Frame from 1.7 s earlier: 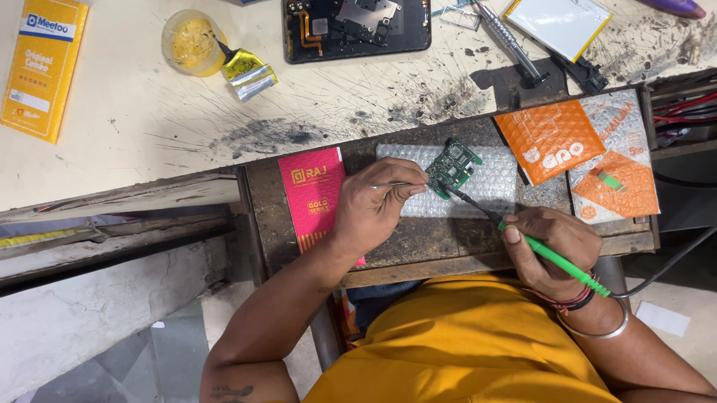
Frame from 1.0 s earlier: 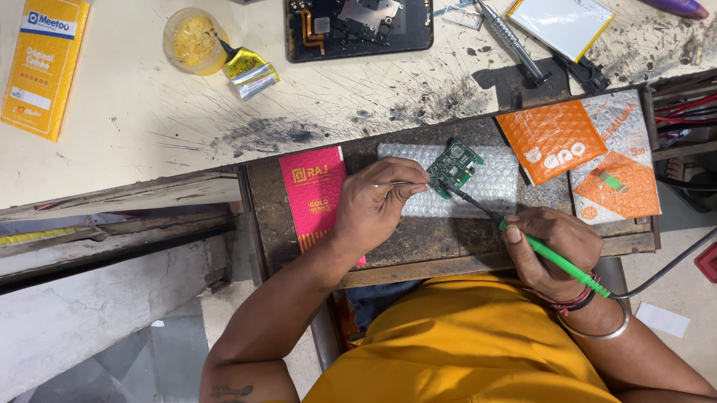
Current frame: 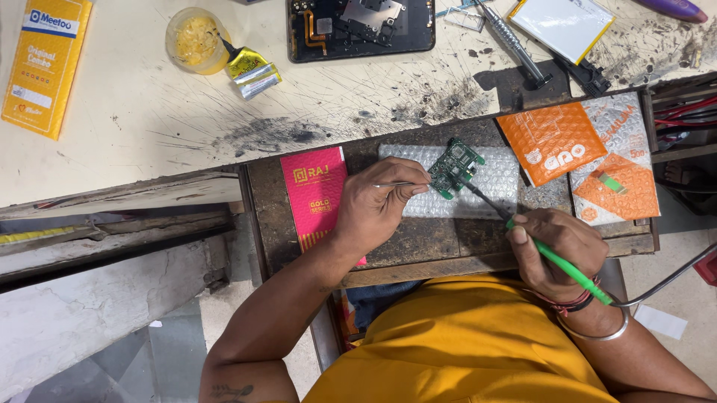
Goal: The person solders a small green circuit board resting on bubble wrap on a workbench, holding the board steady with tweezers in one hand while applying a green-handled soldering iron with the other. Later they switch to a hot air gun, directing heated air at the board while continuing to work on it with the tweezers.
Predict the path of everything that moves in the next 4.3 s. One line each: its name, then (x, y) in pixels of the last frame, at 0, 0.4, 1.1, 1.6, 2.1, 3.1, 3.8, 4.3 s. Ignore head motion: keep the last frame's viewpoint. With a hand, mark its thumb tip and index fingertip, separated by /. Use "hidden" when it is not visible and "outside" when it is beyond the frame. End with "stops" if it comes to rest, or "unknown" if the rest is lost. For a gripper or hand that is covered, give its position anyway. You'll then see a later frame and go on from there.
green-handled soldering iron: (536, 243) (528, 245) (527, 244) (530, 243) (534, 239) (531, 241) (533, 241) (506, 228)
metal tweezers: (402, 185) (401, 184) (403, 184) (403, 184) (404, 184) (394, 185) (394, 187) (371, 174)
left hand: (422, 184)/(424, 182) (422, 184)/(424, 182) (424, 184)/(425, 182) (425, 184)/(424, 182) (426, 185)/(426, 182) (416, 184)/(419, 182) (413, 184)/(417, 182) (396, 174)/(396, 172)
right hand: (517, 220)/(529, 225) (508, 225)/(521, 230) (508, 226)/(521, 230) (509, 223)/(524, 230) (514, 219)/(526, 227) (511, 218)/(524, 227) (513, 220)/(524, 227) (487, 212)/(494, 217)

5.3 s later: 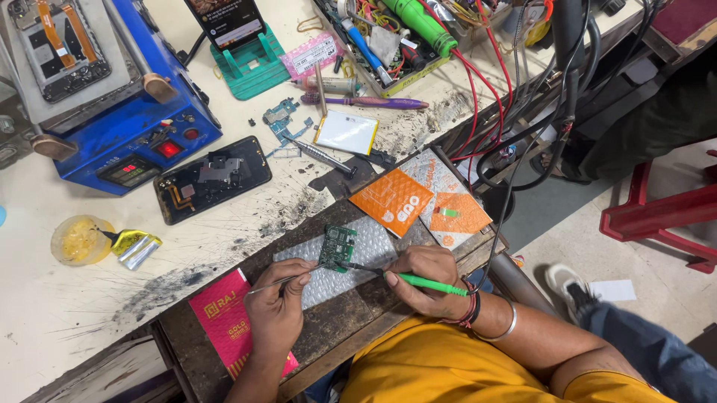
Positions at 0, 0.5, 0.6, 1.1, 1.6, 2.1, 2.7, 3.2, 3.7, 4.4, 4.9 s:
green-handled soldering iron: (409, 279) (409, 279) (410, 281) (408, 279) (408, 279) (407, 278) (410, 278) (417, 270) (414, 269) (422, 266) (442, 268)
metal tweezers: (282, 280) (283, 280) (283, 280) (282, 280) (280, 279) (281, 279) (285, 278) (297, 268) (295, 266) (297, 266) (311, 271)
right hand: (389, 275)/(398, 276) (390, 276)/(400, 277) (391, 278)/(399, 278) (389, 275)/(399, 276) (389, 274)/(398, 277) (389, 275)/(398, 276) (392, 275)/(402, 277) (400, 265)/(406, 266) (397, 263)/(404, 265) (403, 260)/(409, 261) (421, 259)/(434, 261)

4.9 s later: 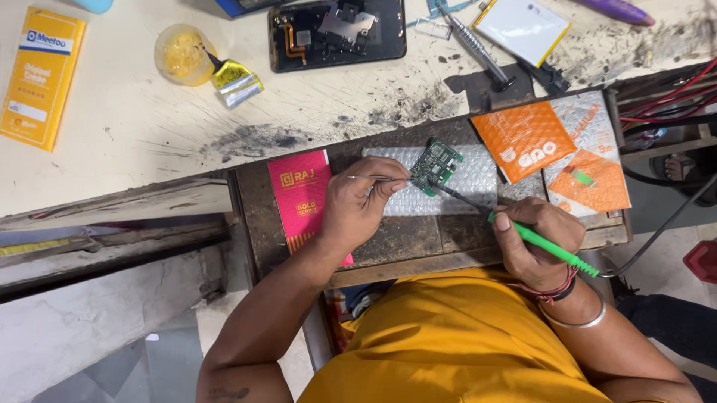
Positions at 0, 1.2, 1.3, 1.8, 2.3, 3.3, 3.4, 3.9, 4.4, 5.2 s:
green-handled soldering iron: (519, 229) (516, 232) (516, 232) (517, 230) (515, 230) (517, 228) (517, 229) (510, 227) (502, 219) (525, 198)
metal tweezers: (380, 178) (383, 181) (383, 180) (382, 181) (382, 179) (384, 181) (384, 181) (382, 180) (373, 173) (353, 163)
left hand: (403, 180)/(400, 175) (406, 182)/(404, 178) (407, 182)/(405, 177) (407, 183)/(403, 177) (406, 181)/(403, 176) (407, 182)/(405, 177) (406, 182)/(405, 177) (403, 180)/(401, 175) (395, 175)/(393, 171) (367, 164)/(370, 159)
right hand: (499, 211)/(512, 219) (497, 213)/(508, 217) (496, 214)/(508, 218) (498, 211)/(510, 216) (496, 212)/(508, 218) (499, 210)/(509, 216) (498, 210)/(509, 216) (492, 209)/(503, 217) (484, 204)/(495, 212) (524, 191)/(524, 189)

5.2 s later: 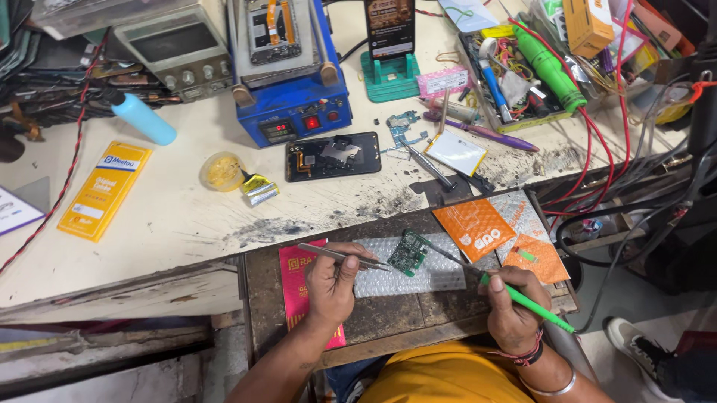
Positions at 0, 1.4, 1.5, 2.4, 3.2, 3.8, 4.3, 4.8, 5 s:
metal tweezers: (344, 256) (351, 256) (352, 257) (342, 256) (341, 255) (360, 254) (365, 253) (366, 260) (364, 259)
black hot air gun: (702, 84) (702, 84) (702, 84) (702, 84) (698, 60) outside (563, 266) (525, 271) (517, 271)
left hand: (356, 257)/(359, 253) (364, 254)/(364, 256) (365, 255)/(365, 258) (355, 255)/(356, 257) (355, 255)/(355, 257) (375, 258)/(373, 257) (381, 255)/(378, 255) stops
right hand: (496, 278)/(495, 277) outside outside (670, 132)/(627, 131) outside/(701, 86) outside (615, 275)/(586, 257) (554, 274)/(540, 265) (544, 273)/(533, 263)

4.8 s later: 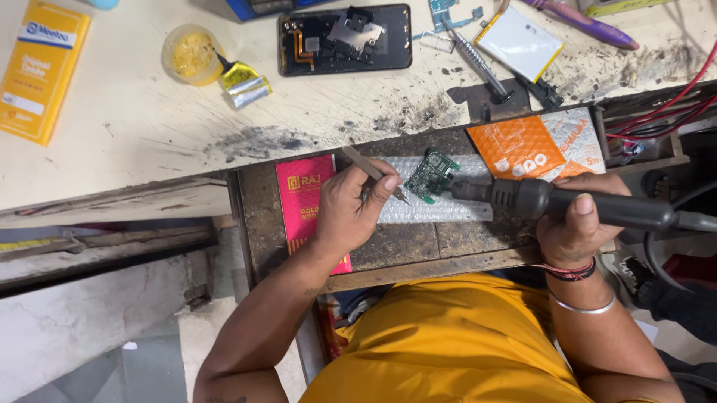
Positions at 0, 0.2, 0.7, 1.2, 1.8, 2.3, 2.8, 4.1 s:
metal tweezers: (375, 175) (372, 174) (367, 172) (364, 171) (363, 168) (367, 171) (368, 173) (337, 166)
black hot air gun: (560, 201) (549, 200) (534, 198) (530, 197) (539, 197) (542, 196) (539, 194) (499, 186)
left hand: (395, 179)/(389, 175) (394, 177)/(387, 174) (385, 174)/(381, 174) (382, 173)/(377, 171) (381, 170)/(377, 169) (386, 174)/(380, 173) (389, 175)/(380, 174) (354, 165)/(352, 166)
right hand: (585, 204)/(568, 190) (573, 201)/(560, 187) (556, 196)/(541, 187) (551, 197)/(540, 185) (562, 197)/(547, 187) (563, 199)/(552, 187) (561, 196)/(554, 183) (496, 186)/(495, 175)

